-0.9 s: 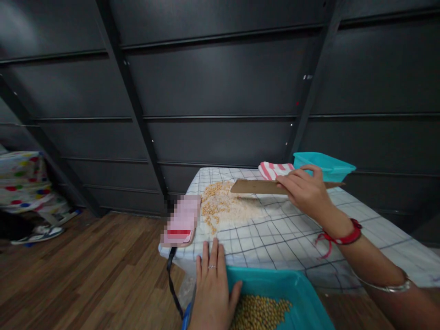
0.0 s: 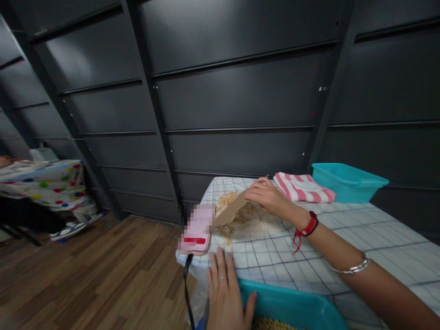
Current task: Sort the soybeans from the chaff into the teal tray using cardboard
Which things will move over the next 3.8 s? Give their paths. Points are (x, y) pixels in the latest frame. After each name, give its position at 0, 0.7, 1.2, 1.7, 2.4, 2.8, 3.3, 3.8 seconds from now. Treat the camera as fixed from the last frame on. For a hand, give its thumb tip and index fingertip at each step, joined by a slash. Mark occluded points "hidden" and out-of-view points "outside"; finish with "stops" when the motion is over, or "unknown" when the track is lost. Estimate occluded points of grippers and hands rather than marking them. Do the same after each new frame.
brown cardboard piece: (235, 206) (231, 204) (245, 204) (230, 207) (225, 205) (220, 202) (221, 202) (222, 197)
right hand: (253, 195)/(244, 201) (246, 193)/(240, 197) (260, 188)/(250, 194) (241, 191)/(234, 196) (238, 191)/(231, 195) (232, 188)/(225, 192) (231, 186)/(225, 191) (232, 186)/(226, 188)

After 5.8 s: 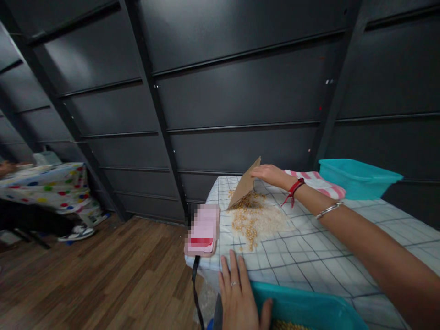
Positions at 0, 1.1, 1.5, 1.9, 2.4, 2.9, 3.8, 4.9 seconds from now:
brown cardboard piece: (245, 185) (260, 190) (257, 212) (272, 200) (283, 211) (282, 229) (308, 241) (323, 248)
right hand: (252, 183)/(247, 175) (280, 177)/(266, 181) (271, 196)/(261, 200) (289, 185)/(276, 188) (311, 212)/(297, 211) (309, 233)/(292, 233) (347, 249)/(321, 247) (375, 260)/(342, 256)

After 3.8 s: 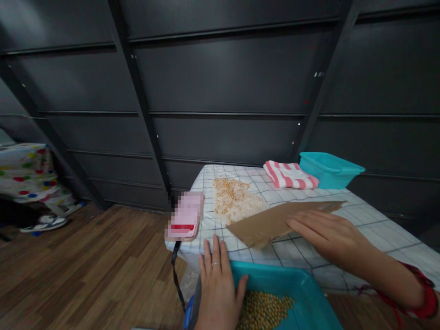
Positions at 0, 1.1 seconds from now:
brown cardboard piece: (278, 221) (291, 228)
right hand: (311, 226)/(289, 226) (332, 235)/(306, 234)

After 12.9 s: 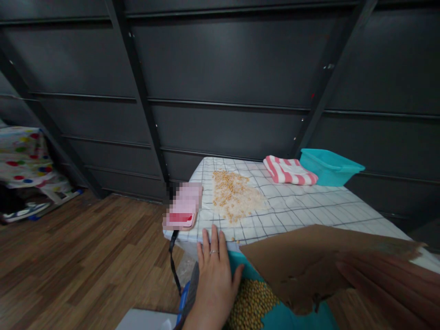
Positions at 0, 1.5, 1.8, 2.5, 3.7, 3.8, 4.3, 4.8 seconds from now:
brown cardboard piece: hidden (311, 266) hidden hidden (275, 216) (279, 222) (296, 208) (303, 211)

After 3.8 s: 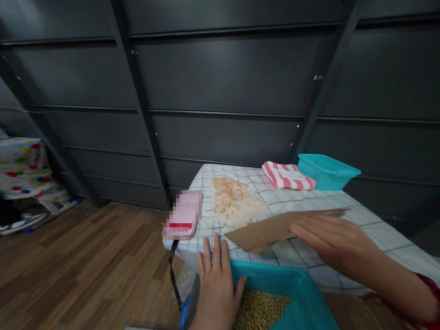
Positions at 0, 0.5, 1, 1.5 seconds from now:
brown cardboard piece: (276, 228) (293, 214) (300, 218) (303, 227)
right hand: (312, 231)/(293, 233) (326, 217)/(301, 215) (338, 222)/(312, 220) (351, 234)/(319, 233)

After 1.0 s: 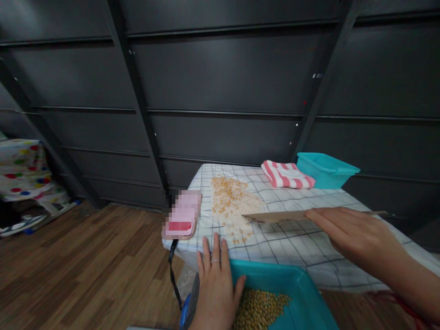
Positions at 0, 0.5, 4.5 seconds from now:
brown cardboard piece: (297, 216) (300, 226) hidden
right hand: (334, 220)/(309, 218) (347, 232)/(315, 231) unknown

